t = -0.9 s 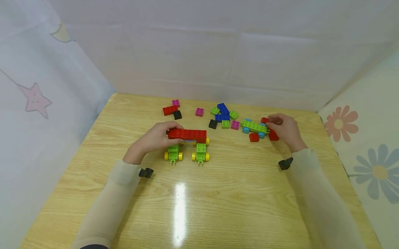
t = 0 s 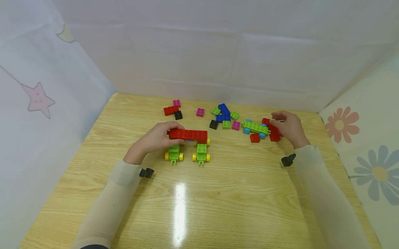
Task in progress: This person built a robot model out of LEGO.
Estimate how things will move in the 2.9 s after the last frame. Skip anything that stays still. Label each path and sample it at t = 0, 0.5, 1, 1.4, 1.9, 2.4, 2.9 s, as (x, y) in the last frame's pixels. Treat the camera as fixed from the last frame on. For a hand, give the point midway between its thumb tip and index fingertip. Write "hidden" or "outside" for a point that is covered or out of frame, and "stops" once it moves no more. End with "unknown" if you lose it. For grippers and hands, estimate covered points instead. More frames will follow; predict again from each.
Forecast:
right hand: (266, 118) (266, 120) (241, 122) (222, 124) (221, 126) (220, 126) (214, 122)

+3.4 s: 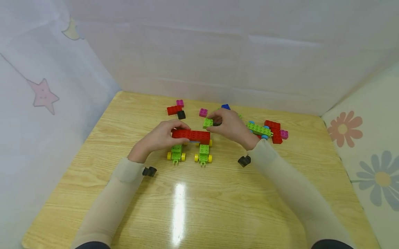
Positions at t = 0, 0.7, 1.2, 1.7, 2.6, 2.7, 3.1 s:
red and green LEGO robot model with yellow wheels: (190, 143) (191, 143) (190, 143) (191, 144) (191, 144) (192, 144) (201, 145)
lime green square brick: (208, 123) (197, 130) (196, 132) (196, 132) (196, 132) (197, 133) (206, 135)
left hand: (184, 136) (185, 134) (187, 132) (187, 133) (187, 133) (188, 134) (188, 129)
right hand: (201, 125) (189, 131) (188, 133) (189, 133) (189, 134) (190, 135) (200, 136)

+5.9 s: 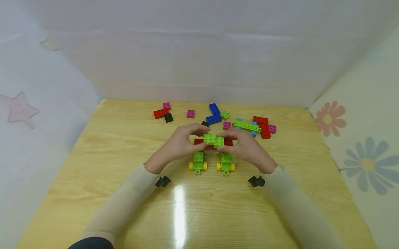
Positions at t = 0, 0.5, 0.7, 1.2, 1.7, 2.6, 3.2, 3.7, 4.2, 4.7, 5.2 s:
red and green LEGO robot model with yellow wheels: (213, 152) (209, 152) (209, 152) (209, 153) (210, 153) (210, 152) (210, 153) (210, 153) (207, 154) (200, 155) (199, 156)
lime green square brick: (219, 142) (215, 142) (215, 142) (215, 142) (215, 142) (215, 142) (216, 143) (215, 144) (213, 144) (205, 145) (205, 146)
lime green square brick: (209, 139) (205, 141) (205, 141) (205, 142) (206, 142) (205, 141) (206, 142) (205, 143) (203, 143) (195, 145) (194, 145)
left hand: (204, 138) (200, 142) (201, 143) (202, 144) (202, 145) (201, 143) (203, 146) (203, 146) (200, 146) (192, 147) (191, 148)
right hand: (213, 143) (208, 144) (208, 144) (208, 144) (208, 144) (216, 140) (248, 135) (260, 134) (267, 131) (232, 126) (204, 126)

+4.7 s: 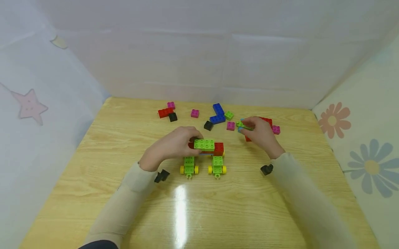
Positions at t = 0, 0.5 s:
right hand: (236, 127) (208, 126)

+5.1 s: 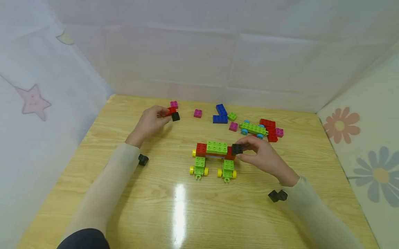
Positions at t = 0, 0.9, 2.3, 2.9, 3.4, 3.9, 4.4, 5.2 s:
red and green LEGO robot model with yellow wheels: (215, 157) (224, 156) stops
lime green square brick: (222, 148) (232, 148) (231, 146) (229, 144) hidden hidden hidden (230, 145)
lime green square brick: (212, 147) (222, 147) stops
black square brick: (237, 149) (247, 149) (246, 145) hidden hidden hidden hidden hidden
black square brick: (175, 117) (176, 117) (205, 142) (206, 144) stops
left hand: (165, 116) (170, 118) (200, 143) (202, 146) stops
right hand: (231, 151) (241, 151) (223, 139) (207, 142) (203, 145) (204, 146) (204, 147) (213, 146)

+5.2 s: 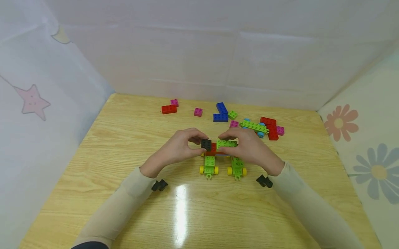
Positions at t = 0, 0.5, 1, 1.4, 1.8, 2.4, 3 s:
red and green LEGO robot model with yellow wheels: (224, 156) (217, 154) (211, 154) (211, 153) (209, 154) stops
lime green square brick: (231, 144) (223, 144) (217, 144) (217, 144) (215, 144) stops
lime green square brick: (221, 145) (213, 144) (207, 143) (207, 143) (205, 143) stops
black square brick: hidden (238, 144) (232, 145) (232, 145) (230, 145) stops
black square brick: (206, 145) (198, 143) (191, 142) (192, 142) (190, 142) stops
left hand: (201, 146) (193, 144) (187, 143) (192, 144) (198, 145) stops
right hand: (214, 145) (224, 144) (229, 145) (230, 145) (228, 145) (227, 131) (220, 118)

